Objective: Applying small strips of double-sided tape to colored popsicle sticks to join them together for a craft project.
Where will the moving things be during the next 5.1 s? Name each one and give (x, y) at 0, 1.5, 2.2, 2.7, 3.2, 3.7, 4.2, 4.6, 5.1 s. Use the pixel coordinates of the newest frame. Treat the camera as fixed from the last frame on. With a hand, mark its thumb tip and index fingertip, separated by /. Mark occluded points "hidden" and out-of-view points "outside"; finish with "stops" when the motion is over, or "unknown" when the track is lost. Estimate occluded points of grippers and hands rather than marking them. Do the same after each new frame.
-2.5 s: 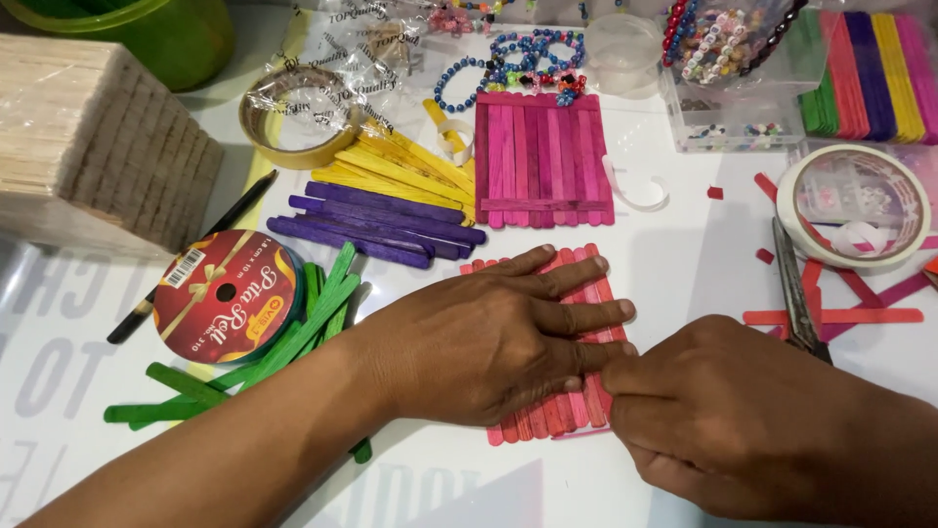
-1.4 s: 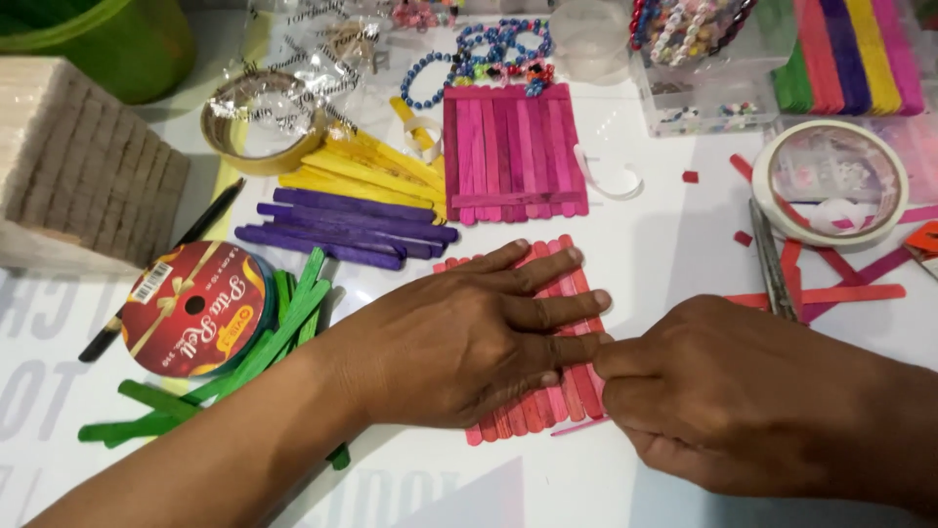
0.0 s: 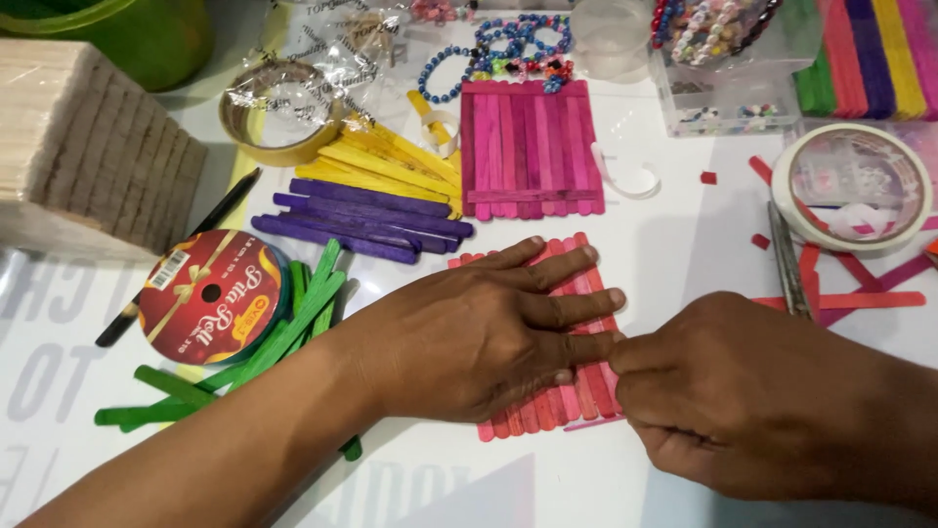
red popsicle stick panel: (539, 345) (541, 346) (560, 342) (547, 340) (542, 337) (587, 285) (562, 244) (564, 262) (555, 304)
pink popsicle stick: (598, 422) (617, 417) (683, 188) (691, 196) stops
left hand: (574, 379)/(620, 343) (576, 377)/(620, 345) (586, 409)/(634, 286) (555, 298)/(503, 276) (543, 315)/(511, 282) (572, 419)/(600, 231) (558, 272)/(566, 228) (542, 246)/(584, 220) (511, 246)/(511, 236)
right hand: (638, 406)/(682, 425) (659, 406)/(690, 427) (687, 278)/(674, 214) (624, 441)/(568, 315) (608, 417)/(618, 387) (736, 266)/(731, 249) (652, 276)/(633, 253) (641, 262)/(644, 276) (638, 276)/(649, 306)

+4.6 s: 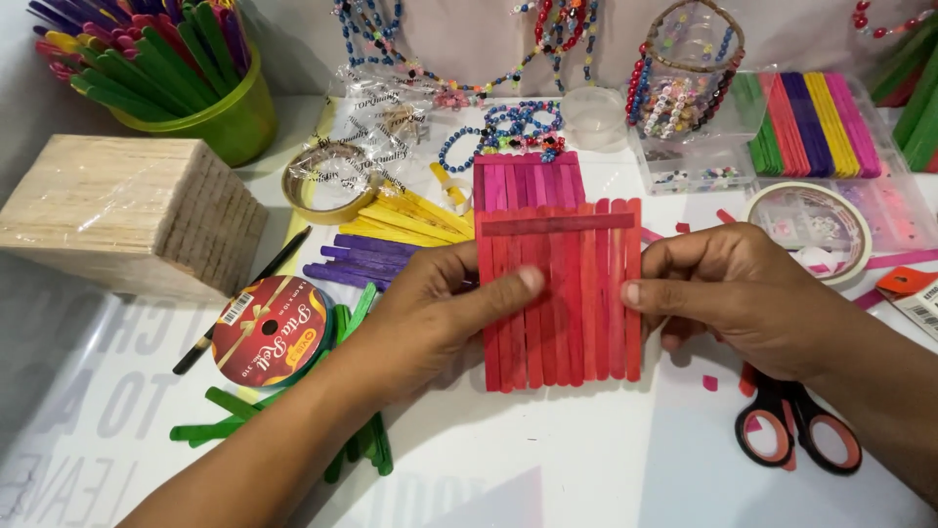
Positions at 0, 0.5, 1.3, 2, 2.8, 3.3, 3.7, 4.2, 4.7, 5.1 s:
red popsicle stick panel: (560, 296) (556, 334) (569, 363) (565, 362) (553, 368) stops
bunch of purple popsicle sticks: (366, 263) (366, 263) (366, 263) (366, 263) (366, 263) (366, 263) (378, 270) (356, 256) (314, 248) (314, 248)
bunch of yellow popsicle sticks: (409, 220) (409, 220) (409, 220) (409, 220) (409, 220) (409, 220) (405, 215) (385, 209) (395, 203) (395, 203)
left hand: (537, 279)/(571, 260) (516, 283)/(516, 276) (518, 304)/(512, 311) (503, 303)/(502, 287) (460, 291)/(476, 290) (467, 336)/(468, 323) (448, 272)/(470, 258) (423, 246)/(403, 261) (420, 203)/(430, 184) (449, 216)/(449, 215)
right hand: (626, 296)/(629, 308) (624, 309)/(635, 334) (617, 315)/(640, 354) (614, 320)/(643, 360) (634, 303)/(633, 316) (625, 344)/(621, 314) (635, 324)/(629, 296) (643, 320)/(640, 301) (745, 492)/(738, 471) (612, 445)/(624, 466)

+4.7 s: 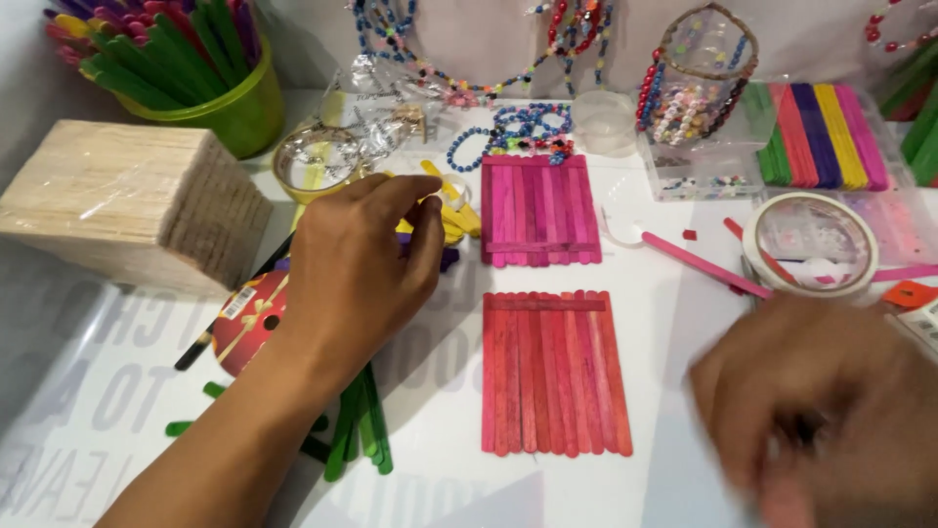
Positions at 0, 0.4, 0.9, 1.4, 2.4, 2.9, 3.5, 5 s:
left hand: (428, 204)/(438, 184) (457, 218)/(456, 217) (447, 240)/(467, 220) (460, 248)/(479, 228) (475, 248)/(483, 240) (474, 247)/(483, 242) (460, 251)/(478, 236) (460, 251)/(474, 243)
right hand: (763, 511)/(748, 487) (613, 455)/(625, 476) (642, 279)/(663, 303) (629, 285)/(643, 295) (636, 277)/(646, 285) stops

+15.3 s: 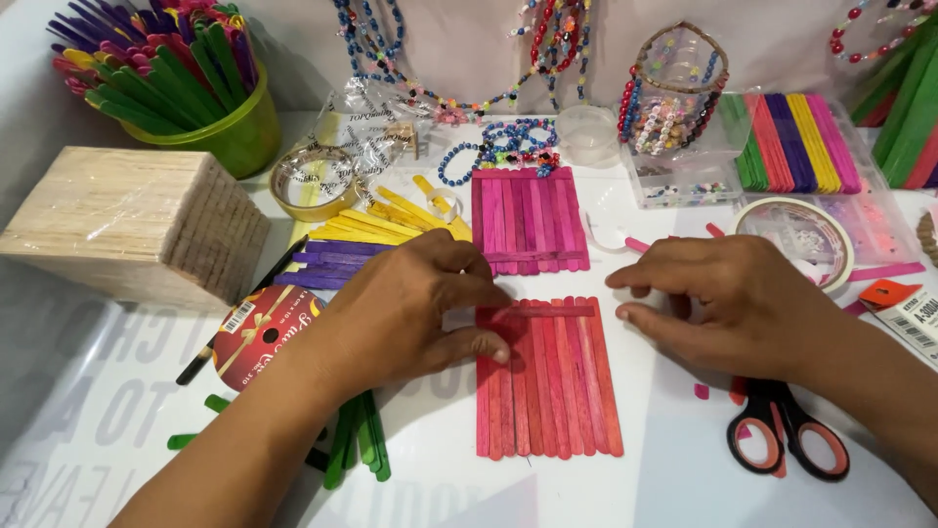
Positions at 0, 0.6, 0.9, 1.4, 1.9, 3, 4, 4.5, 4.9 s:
left hand: (513, 359)/(509, 306) (469, 322)/(526, 308) (471, 331)/(526, 313) (469, 365)/(500, 297) (477, 370)/(497, 319) (480, 352)/(501, 315) (469, 320)/(518, 320) (446, 298)/(516, 259) (403, 190)/(415, 187)
right hand: (626, 312)/(615, 291) (622, 314)/(591, 312) (611, 319)/(590, 312) (619, 346)/(604, 301) (612, 354)/(595, 302) (613, 346)/(598, 301) (628, 311)/(582, 311) (643, 285)/(613, 282) (846, 111)/(823, 103)

